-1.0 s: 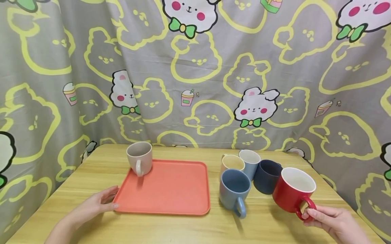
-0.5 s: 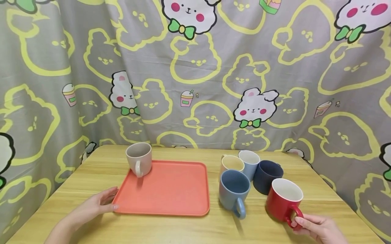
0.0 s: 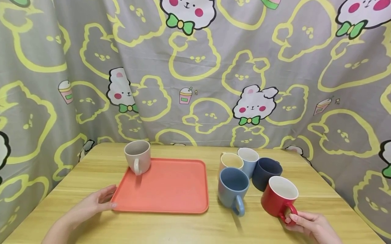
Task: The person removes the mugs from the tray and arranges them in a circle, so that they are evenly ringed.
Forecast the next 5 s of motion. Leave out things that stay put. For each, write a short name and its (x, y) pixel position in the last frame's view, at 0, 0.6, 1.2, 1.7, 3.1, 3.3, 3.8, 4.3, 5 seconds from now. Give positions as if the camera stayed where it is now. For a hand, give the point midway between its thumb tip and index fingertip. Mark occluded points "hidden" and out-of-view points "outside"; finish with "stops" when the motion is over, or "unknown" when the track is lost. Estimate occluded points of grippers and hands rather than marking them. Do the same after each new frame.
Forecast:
right hand: (290, 217) (293, 215) (312, 197) (288, 170) (156, 155) (149, 158) (136, 165) (132, 172) (136, 176)

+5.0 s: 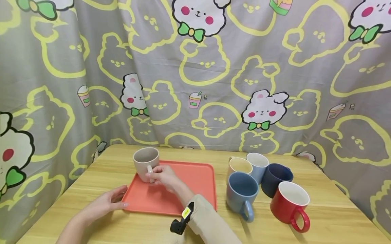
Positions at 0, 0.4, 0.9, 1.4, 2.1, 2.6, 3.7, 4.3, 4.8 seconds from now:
beige mug: (147, 164) (151, 166) (162, 160) (181, 156) (224, 151) (254, 155) (286, 197) (276, 211) (274, 214)
right hand: (146, 177) (152, 176) (165, 172) (186, 172) (234, 169) (267, 175) (308, 227) (293, 240) (288, 240)

